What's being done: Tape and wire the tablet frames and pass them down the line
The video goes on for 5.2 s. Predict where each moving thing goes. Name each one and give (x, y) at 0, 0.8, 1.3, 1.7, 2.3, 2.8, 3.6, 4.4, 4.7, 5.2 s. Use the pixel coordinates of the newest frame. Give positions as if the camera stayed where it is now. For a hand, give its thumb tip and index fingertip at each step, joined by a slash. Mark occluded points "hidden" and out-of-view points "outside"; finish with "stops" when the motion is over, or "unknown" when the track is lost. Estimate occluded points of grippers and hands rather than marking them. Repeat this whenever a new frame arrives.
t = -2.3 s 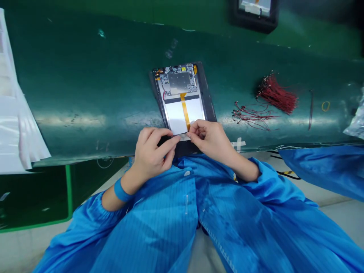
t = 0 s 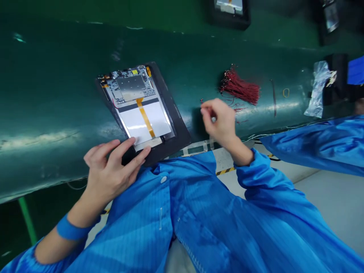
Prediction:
thin red wire with small component: (202, 102) (189, 113) (169, 136) (165, 137) (165, 137) (165, 137) (166, 137) hidden hidden hidden
left hand: (138, 162)/(151, 150) (183, 112)/(186, 113) (148, 143)/(147, 134) (150, 155)/(158, 149) (158, 152)/(169, 145) (155, 156)/(164, 143) (158, 154)/(166, 146) (95, 78)/(97, 78) (96, 75)/(104, 79) (88, 77)/(96, 73)
right hand: (201, 112)/(195, 112) (192, 118)/(190, 118) (174, 139)/(175, 143) (171, 142)/(172, 144) (172, 140)/(173, 143) (172, 141)/(172, 142) (172, 140)/(172, 141) (172, 137)/(171, 139) stops

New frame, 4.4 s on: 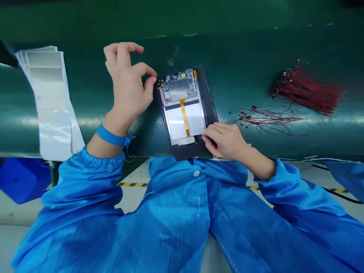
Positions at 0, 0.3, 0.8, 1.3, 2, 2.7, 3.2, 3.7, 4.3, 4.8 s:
left hand: (154, 79)/(156, 79) (156, 77)/(160, 80) (150, 79)/(155, 75) (155, 78)/(157, 74) (161, 74)/(160, 77) (152, 72)/(154, 72) (151, 77)/(149, 75) (163, 83)/(158, 81) (163, 90)/(157, 79) (167, 87)/(157, 81)

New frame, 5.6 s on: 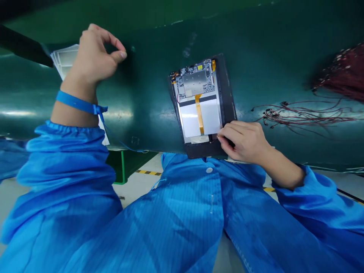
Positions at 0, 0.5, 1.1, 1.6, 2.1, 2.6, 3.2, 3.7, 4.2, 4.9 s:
open tablet frame on black tray: (200, 105) (200, 105) (200, 107) (192, 70) outside outside stops
left hand: (128, 50)/(124, 49) (143, 45)/(132, 44) (126, 46)/(117, 51) (137, 50)/(132, 48) (131, 50)/(130, 52) (128, 59)/(132, 52) (128, 51)/(129, 48) (127, 50)/(129, 50) (125, 47)/(127, 45) (135, 51)/(131, 49)
right hand: (221, 137)/(220, 139) (221, 137)/(219, 139) (209, 155)/(211, 151) (193, 121)/(194, 112) (190, 25)/outside (193, 110)/(194, 112) (193, 112)/(193, 115) stops

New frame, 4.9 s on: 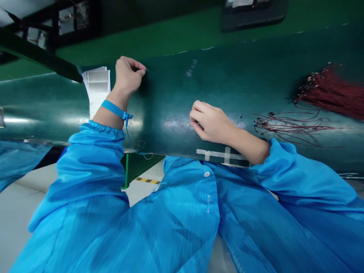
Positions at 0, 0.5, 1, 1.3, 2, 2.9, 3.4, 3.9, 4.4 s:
left hand: (148, 72)/(145, 70) (149, 74)/(145, 73) (140, 65)/(131, 57) (138, 69)/(134, 65) (183, 108)/(181, 103) (126, 75)/(120, 67) (122, 72)/(113, 63) (120, 69)/(111, 66) (91, 73)/(82, 74)
right hand: (193, 122)/(192, 124) (193, 123)/(192, 125) (194, 122)/(193, 125) (192, 123)/(192, 126) (188, 105)/(189, 100) (155, 69)/(151, 75) (154, 62)/(151, 62) (159, 63)/(155, 61) (139, 82)/(143, 84)

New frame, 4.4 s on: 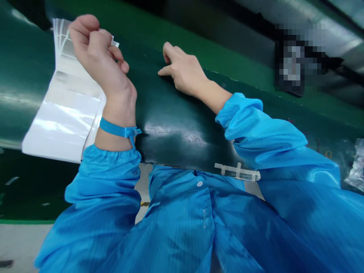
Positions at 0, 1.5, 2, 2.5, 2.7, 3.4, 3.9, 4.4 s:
open tablet frame on black tray: outside outside outside outside (205, 29) (225, 130) (222, 131) (226, 128)
thin red wire with small component: hidden hidden hidden hidden hidden hidden (270, 143) (248, 135)
right hand: (164, 78)/(168, 82) (226, 136)/(228, 148) (222, 138)/(226, 148) (219, 139)/(222, 146) (223, 139)/(220, 145) (253, 137)/(244, 134) (277, 147)/(270, 146) (251, 135)/(246, 137)

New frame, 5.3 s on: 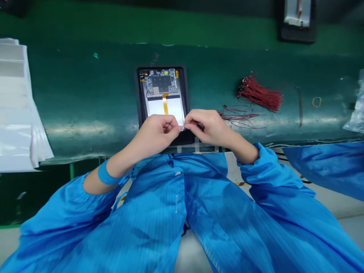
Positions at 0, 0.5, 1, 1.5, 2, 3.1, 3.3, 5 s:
white backing sheet with silver tape strips: (14, 106) (14, 106) (14, 106) (14, 106) (14, 114) (42, 175) (59, 171) outside
silver tape strip: hidden hidden hidden hidden hidden (32, 166) (46, 162) (120, 114)
left hand: (184, 130)/(177, 137) (159, 136)/(160, 135) (167, 143)/(175, 137) (174, 143)/(180, 139) (26, 131)/outside (37, 168)/outside (49, 156)/(50, 139) unknown
right hand: (187, 126)/(189, 130) (182, 134)/(183, 136) (181, 134)/(183, 136) (185, 137)/(182, 135) (169, 134)/(162, 132) (40, 156)/(47, 147) (50, 144)/(56, 145) (131, 108)/(136, 114)

